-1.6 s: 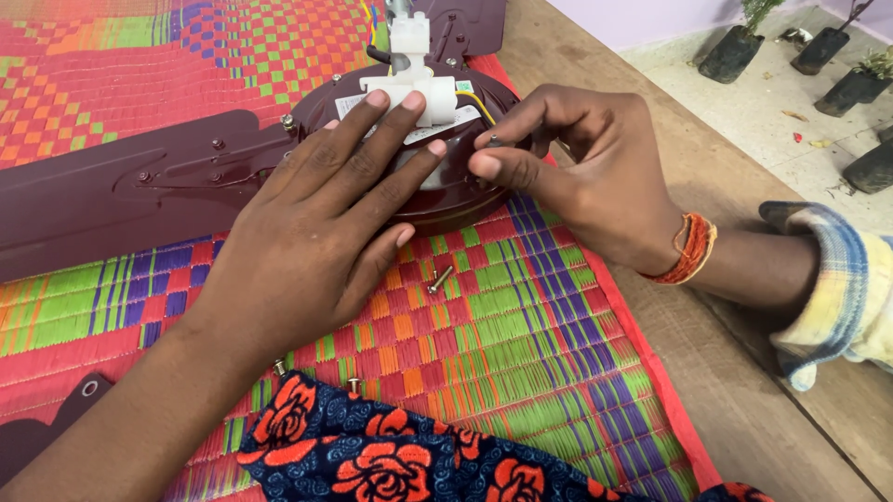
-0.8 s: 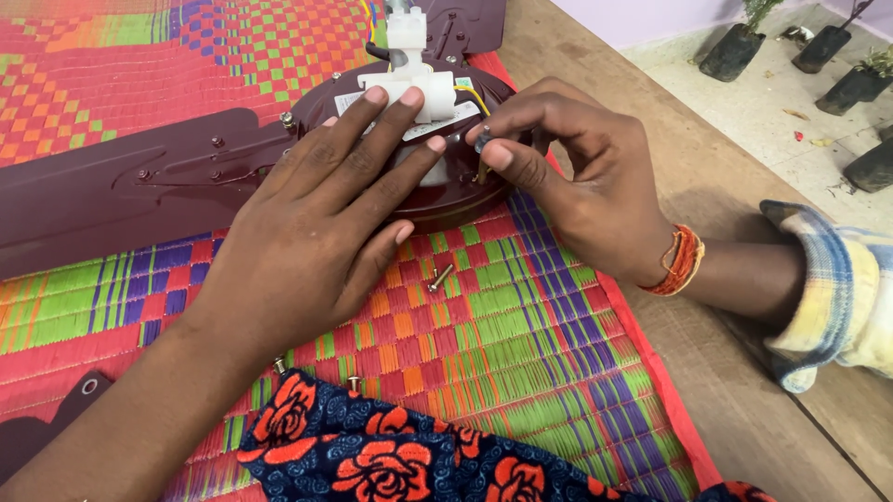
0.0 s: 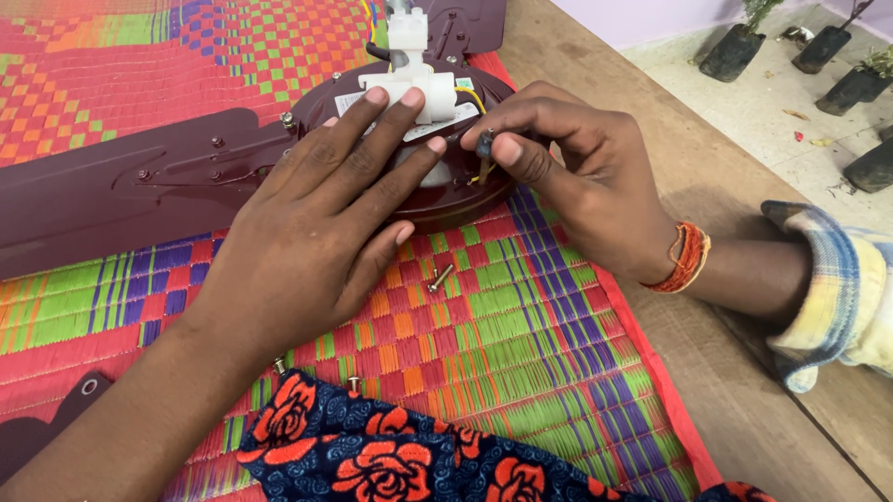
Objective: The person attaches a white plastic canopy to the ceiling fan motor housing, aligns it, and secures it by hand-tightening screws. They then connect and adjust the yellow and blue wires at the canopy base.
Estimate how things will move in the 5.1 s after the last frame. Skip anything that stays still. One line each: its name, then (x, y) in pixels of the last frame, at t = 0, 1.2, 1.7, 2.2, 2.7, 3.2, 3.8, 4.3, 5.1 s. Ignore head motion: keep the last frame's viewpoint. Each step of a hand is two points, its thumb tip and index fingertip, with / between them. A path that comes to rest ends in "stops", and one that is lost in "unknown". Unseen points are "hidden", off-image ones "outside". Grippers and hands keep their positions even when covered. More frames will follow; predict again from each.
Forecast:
right hand: (500, 147)/(475, 143) (490, 158)/(471, 126) (493, 162)/(489, 150) (496, 159)/(473, 142) (496, 161)/(480, 153) (494, 159)/(471, 139) (493, 164)/(482, 130) (495, 165)/(485, 127) (487, 175)/(490, 144)

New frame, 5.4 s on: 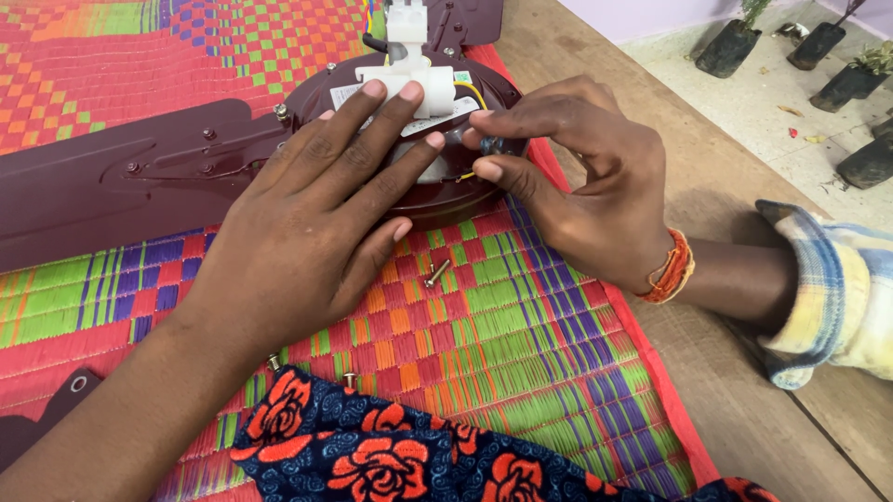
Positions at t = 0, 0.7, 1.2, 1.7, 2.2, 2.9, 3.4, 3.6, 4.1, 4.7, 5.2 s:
left hand: (406, 226)/(431, 139) (404, 223)/(433, 133) (404, 228)/(443, 134) (415, 226)/(461, 124) (426, 229)/(478, 132) (425, 232)/(480, 136) (427, 233)/(477, 137) (427, 232)/(475, 133) (425, 232)/(481, 139) stops
right hand: (482, 168)/(486, 124) (490, 163)/(466, 104) (490, 172)/(477, 107) (493, 168)/(490, 109) (500, 166)/(495, 107) (488, 165)/(490, 118) (493, 172)/(495, 120) (490, 172)/(492, 120) (494, 164)/(489, 125) (494, 158)/(493, 133) (493, 157)/(480, 116)

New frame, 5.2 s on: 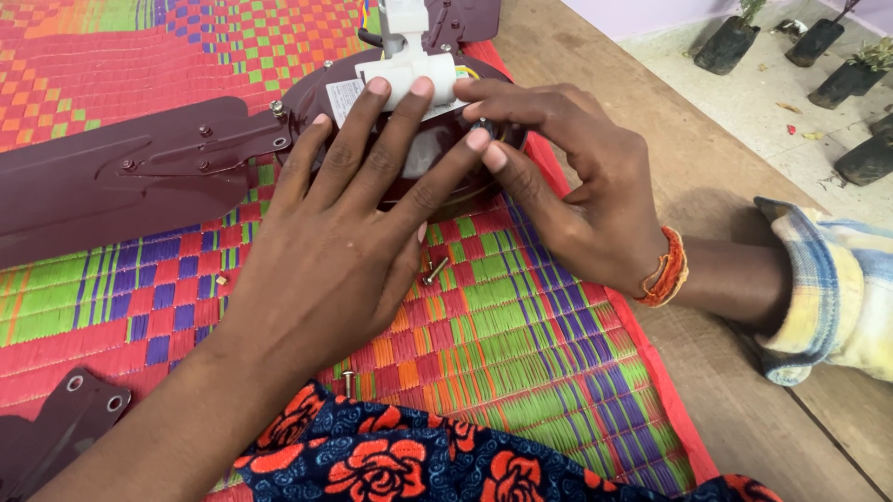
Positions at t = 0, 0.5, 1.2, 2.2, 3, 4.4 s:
left hand: (419, 229)/(477, 134) (417, 229)/(478, 136) (422, 227)/(414, 98) (422, 232)/(421, 112) (422, 230)/(426, 111) (422, 230)/(429, 109)
right hand: (490, 152)/(477, 110) (498, 140)/(473, 121) (486, 150)/(465, 124) (489, 154)/(487, 138) (479, 150)/(472, 145) (479, 160)/(467, 160)

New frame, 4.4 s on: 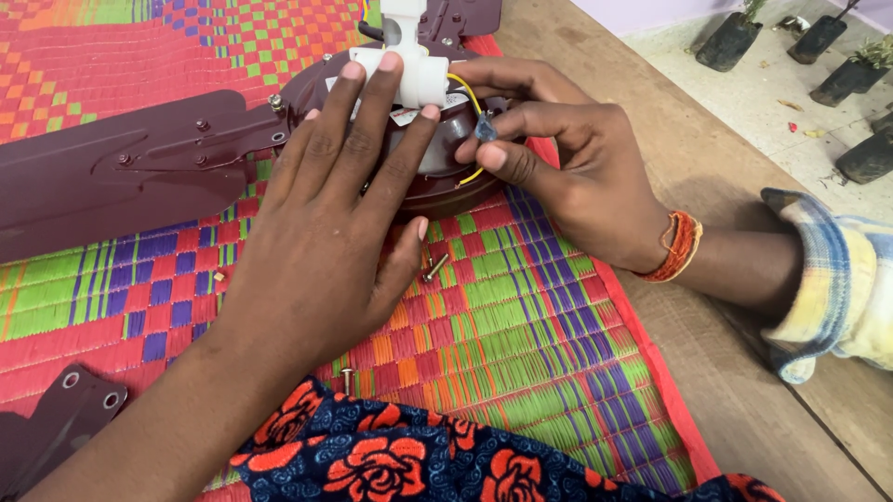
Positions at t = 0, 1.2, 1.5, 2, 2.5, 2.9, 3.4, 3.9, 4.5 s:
right hand: (480, 157)/(467, 156) (475, 164)/(493, 171) (481, 165)/(466, 162) (478, 165)/(469, 165) (478, 169)/(494, 177) (479, 167)/(494, 170) (480, 164)/(496, 175) (481, 161)/(465, 150) (480, 164)/(486, 164)

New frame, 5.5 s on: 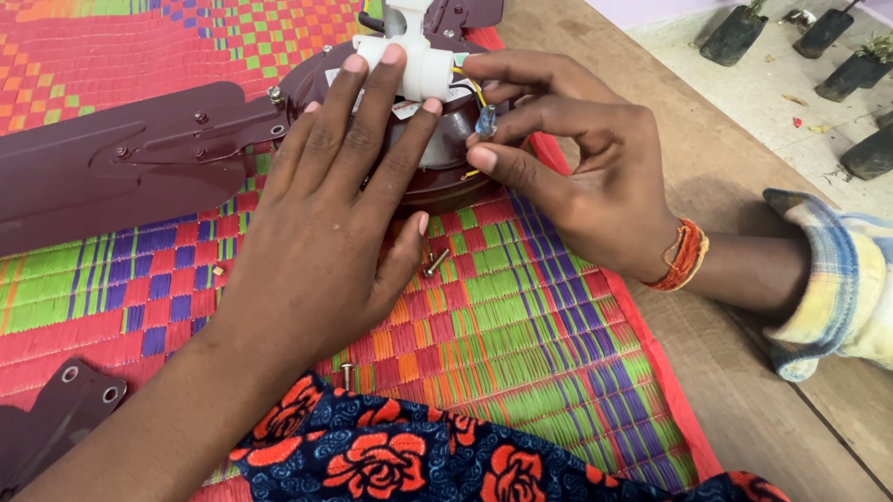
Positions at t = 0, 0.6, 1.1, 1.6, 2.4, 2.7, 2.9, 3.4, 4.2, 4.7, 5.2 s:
small blue-handled screwdriver: (486, 123) (487, 124) (488, 123) (493, 126) (492, 123) (492, 108) (505, 97) (509, 122) (513, 113) (522, 121) (523, 120)
right hand: (481, 162)/(486, 151) (483, 154)/(477, 146) (479, 161)/(492, 153) (482, 157)/(465, 142) (489, 151)/(475, 140) (479, 149)/(484, 140) (485, 133)/(498, 137) (500, 148)/(494, 129) (493, 143)/(492, 118) (501, 146)/(491, 138) (491, 152)/(503, 142)

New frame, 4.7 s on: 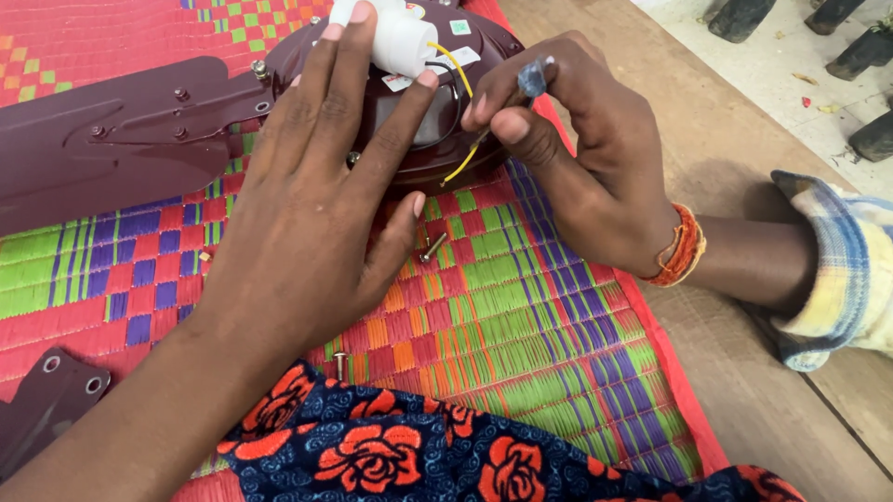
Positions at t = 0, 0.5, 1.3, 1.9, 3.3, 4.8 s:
small blue-handled screwdriver: (522, 89) (524, 88) (523, 88) (510, 102) (521, 76) (455, 106)
right hand: (499, 117)/(488, 108) (488, 123)/(501, 112) (490, 126)/(495, 115) (480, 126)/(484, 118) (480, 121)/(484, 122) (470, 145)/(473, 124)

